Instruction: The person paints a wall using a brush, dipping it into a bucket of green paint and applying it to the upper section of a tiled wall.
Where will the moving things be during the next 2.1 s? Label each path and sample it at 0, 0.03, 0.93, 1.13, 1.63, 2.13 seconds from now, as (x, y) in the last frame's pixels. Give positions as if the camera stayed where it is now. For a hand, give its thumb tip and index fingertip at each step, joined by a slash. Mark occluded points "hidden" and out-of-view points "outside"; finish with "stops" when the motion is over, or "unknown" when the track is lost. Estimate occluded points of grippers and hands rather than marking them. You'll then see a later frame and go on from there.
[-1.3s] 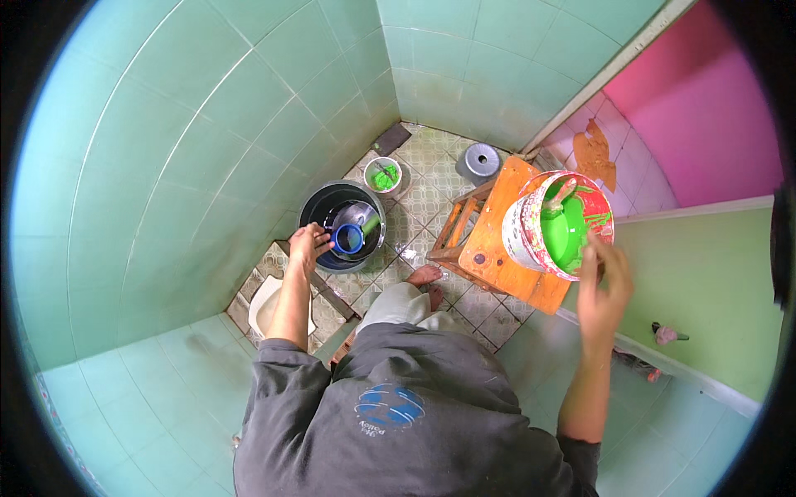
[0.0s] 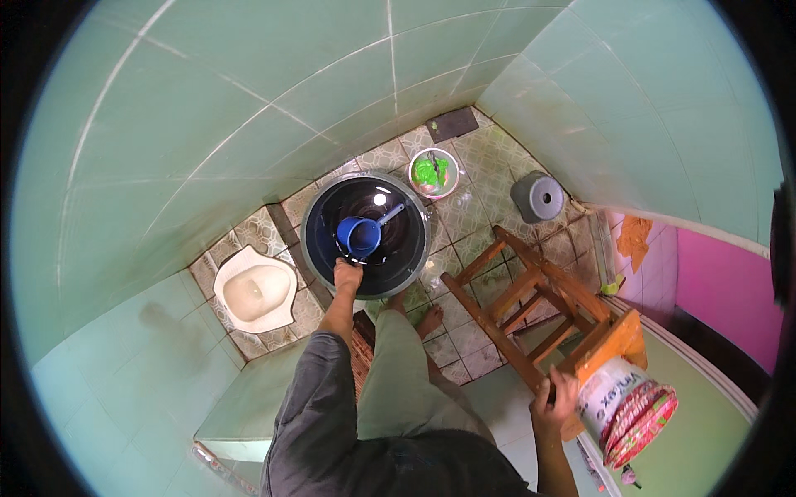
blue plastic water dipper: (361, 236) (361, 236) (369, 243) (371, 249) (376, 255) (442, 276)
left hand: (358, 262)/(345, 260) (357, 260)/(343, 259) (366, 249)/(366, 253) (366, 264)/(373, 264) (376, 279)/(382, 276) (431, 302)/(436, 304)
right hand: (547, 381)/(552, 369) (546, 382)/(552, 370) (544, 392)/(545, 388) (543, 388)/(544, 385) (449, 360)/(462, 338) (453, 296)/(443, 301)

